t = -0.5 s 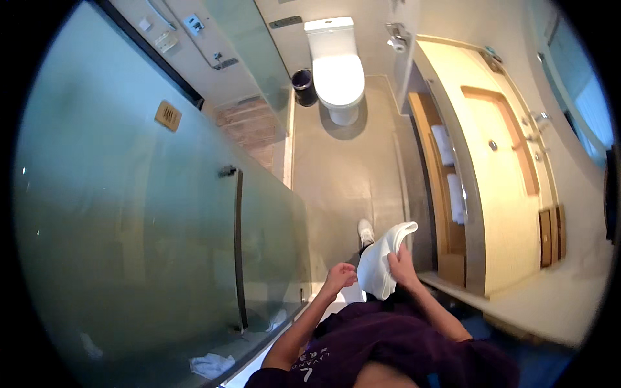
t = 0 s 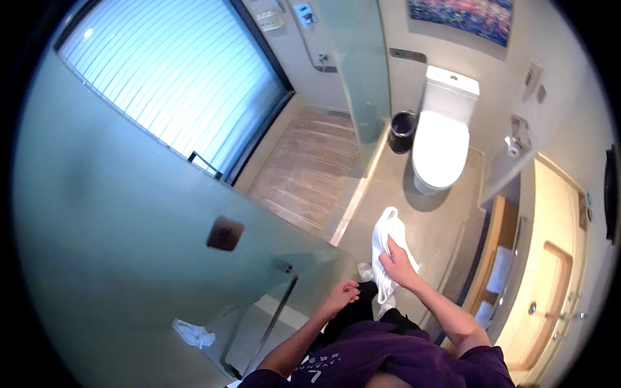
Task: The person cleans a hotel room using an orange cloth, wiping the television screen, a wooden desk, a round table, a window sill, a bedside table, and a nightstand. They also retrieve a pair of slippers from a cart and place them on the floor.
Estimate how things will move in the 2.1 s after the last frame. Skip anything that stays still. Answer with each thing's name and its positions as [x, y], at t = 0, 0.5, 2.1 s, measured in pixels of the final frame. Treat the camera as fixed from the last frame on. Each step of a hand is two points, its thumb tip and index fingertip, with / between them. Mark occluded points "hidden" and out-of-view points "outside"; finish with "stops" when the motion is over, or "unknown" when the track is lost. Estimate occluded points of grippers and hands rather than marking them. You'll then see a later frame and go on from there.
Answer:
folded white towel: [388, 250] [302, 135] [216, 200]
left hand: [356, 291]/[357, 287] [339, 244]/[338, 241] [346, 236]/[343, 239]
right hand: [382, 256]/[383, 230] [287, 114]/[279, 111] [313, 198]/[315, 198]

